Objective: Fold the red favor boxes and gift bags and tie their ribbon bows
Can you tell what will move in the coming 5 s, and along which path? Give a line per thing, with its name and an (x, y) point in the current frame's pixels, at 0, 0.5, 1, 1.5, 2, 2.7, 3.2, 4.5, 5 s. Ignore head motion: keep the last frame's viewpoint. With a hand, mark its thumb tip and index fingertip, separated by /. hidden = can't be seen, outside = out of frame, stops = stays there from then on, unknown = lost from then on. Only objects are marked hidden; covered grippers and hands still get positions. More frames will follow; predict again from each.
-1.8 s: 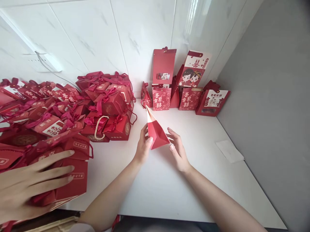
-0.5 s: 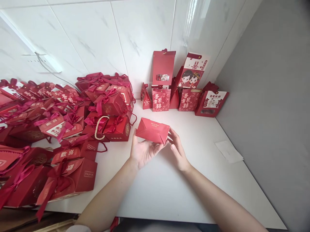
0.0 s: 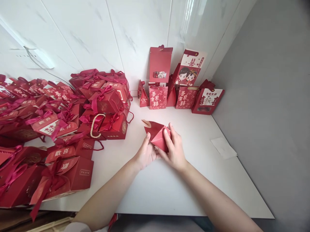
red and cream gift bag with cartoon couple: (157, 135) (154, 130) (157, 130) (160, 131) (164, 127) (154, 128) (152, 128) (160, 136) (164, 139)
left hand: (149, 132)/(166, 132) (151, 137)/(154, 124) (159, 143)/(149, 123) (164, 149)/(152, 124) (148, 129)/(157, 129) (133, 126)/(138, 119) (132, 122)/(137, 119) (134, 129)/(147, 122) (141, 132)/(150, 129)
right hand: (157, 148)/(164, 131) (160, 153)/(172, 133) (167, 140)/(170, 148) (168, 139)/(167, 146) (169, 142)/(167, 151) (177, 136)/(175, 125) (179, 133)/(178, 136) (172, 145)/(169, 135) (176, 149)/(171, 136)

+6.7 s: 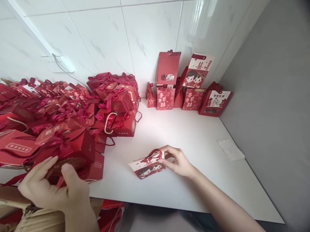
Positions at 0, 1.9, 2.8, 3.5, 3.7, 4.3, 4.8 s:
red hexagonal box with gold emblem and ribbon bow: (65, 151) (114, 115) (166, 115) (175, 101) (176, 101) stops
dark red hexagonal box with ribbon bow: (119, 103) (119, 103) (139, 98) (146, 96) (145, 100) stops
red gift box with gold lettering and cord handle: (124, 126) (124, 126) (167, 131) (175, 115) (176, 115) (177, 118) (177, 118)
red box with gold emblem and rope handle: (104, 126) hidden (148, 126) (161, 118) stops
red favor box with white double-happiness panel: hidden (54, 139) (54, 139) (54, 139) (54, 139) (54, 139) (68, 140)
right hand: (159, 161)/(157, 155) (123, 115)/(131, 105) (179, 122)/(182, 113) (171, 111)/(186, 99) (174, 111)/(186, 101) (161, 170)/(159, 148) (160, 170)/(156, 158)

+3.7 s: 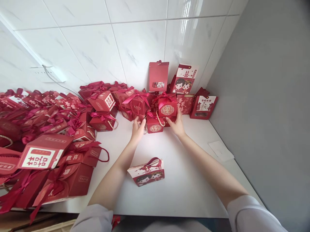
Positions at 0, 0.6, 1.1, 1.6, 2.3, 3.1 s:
red and cream gift bag with cartoon couple: (148, 173) (148, 175) (148, 175) (142, 176) (140, 156) (126, 193)
red favor box with ribbon bow and gold stamp: (70, 180) (70, 180) (78, 184) (120, 154) (120, 148) (120, 150)
red favor box with ribbon bow and red cord: (84, 154) (84, 154) (93, 154) (136, 138) (138, 134) (138, 134)
red favor box with white double-happiness panel: (45, 153) (45, 153) (59, 154) (115, 128) (102, 138) hidden
left hand: (145, 119)/(140, 116) (38, 188)/(0, 185) (59, 160)/(38, 167) (113, 133)/(100, 129) (103, 135)/(103, 131) (127, 183)/(126, 180)
right hand: (167, 117)/(178, 107) (156, 178)/(153, 155) (154, 178)/(151, 166) (149, 181)/(146, 166) (145, 161)/(144, 147) (140, 188)/(137, 176)

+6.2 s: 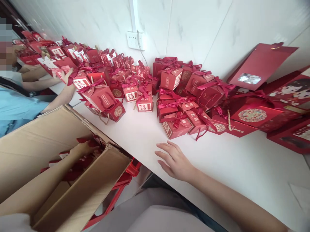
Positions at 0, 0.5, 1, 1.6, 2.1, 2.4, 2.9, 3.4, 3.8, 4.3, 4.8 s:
red gift bag with white label and clear window: (295, 134) (295, 134) (301, 126) (278, 147) (215, 136) (213, 130) (212, 132) (206, 121) (214, 133) (210, 125) (212, 129)
red favor box with ribbon bow and gold stamp: (176, 125) (176, 125) (174, 121) (164, 108) (171, 112) stops
red favor box with ribbon bow and red cord: (196, 119) (196, 119) (202, 117) (194, 106) (215, 104) stops
right hand: (162, 161)/(155, 155) (250, 130)/(261, 118) outside outside (246, 132)/(247, 123) (246, 143)/(241, 135) (242, 143)/(240, 130) (249, 149)/(252, 133) (247, 150)/(245, 135) (254, 153)/(255, 136) (240, 149)/(235, 139)

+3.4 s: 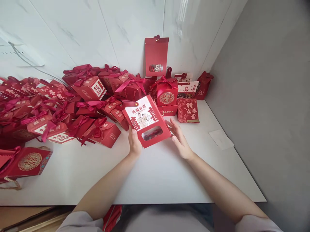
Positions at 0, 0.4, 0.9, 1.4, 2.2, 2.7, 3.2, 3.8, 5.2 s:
red gift bag with white label and clear window: (147, 121) (157, 128) (151, 123) (155, 125) (159, 127) (158, 128) (157, 134) stops
right hand: (171, 137)/(170, 120) (171, 138)/(167, 124) (174, 138)/(170, 124) (168, 138)/(164, 130) unknown

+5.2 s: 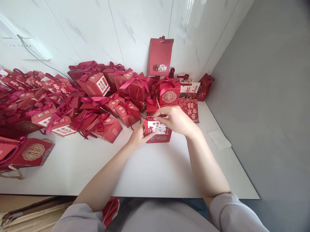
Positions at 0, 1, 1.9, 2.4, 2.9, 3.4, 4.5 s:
red gift bag with white label and clear window: (158, 130) (155, 122) (156, 124) (154, 122) (154, 123) (154, 123) (160, 118)
left hand: (154, 133)/(151, 123) (145, 126)/(146, 117) (145, 132)/(145, 120) (145, 123)/(146, 120) (145, 124)/(146, 120) (145, 123)/(146, 121) (160, 142)/(147, 117)
right hand: (158, 118)/(154, 121) (163, 127)/(161, 121) (167, 132)/(165, 120) (165, 126)/(160, 124) (164, 126)/(160, 124) (165, 126)/(160, 124) (171, 136)/(171, 120)

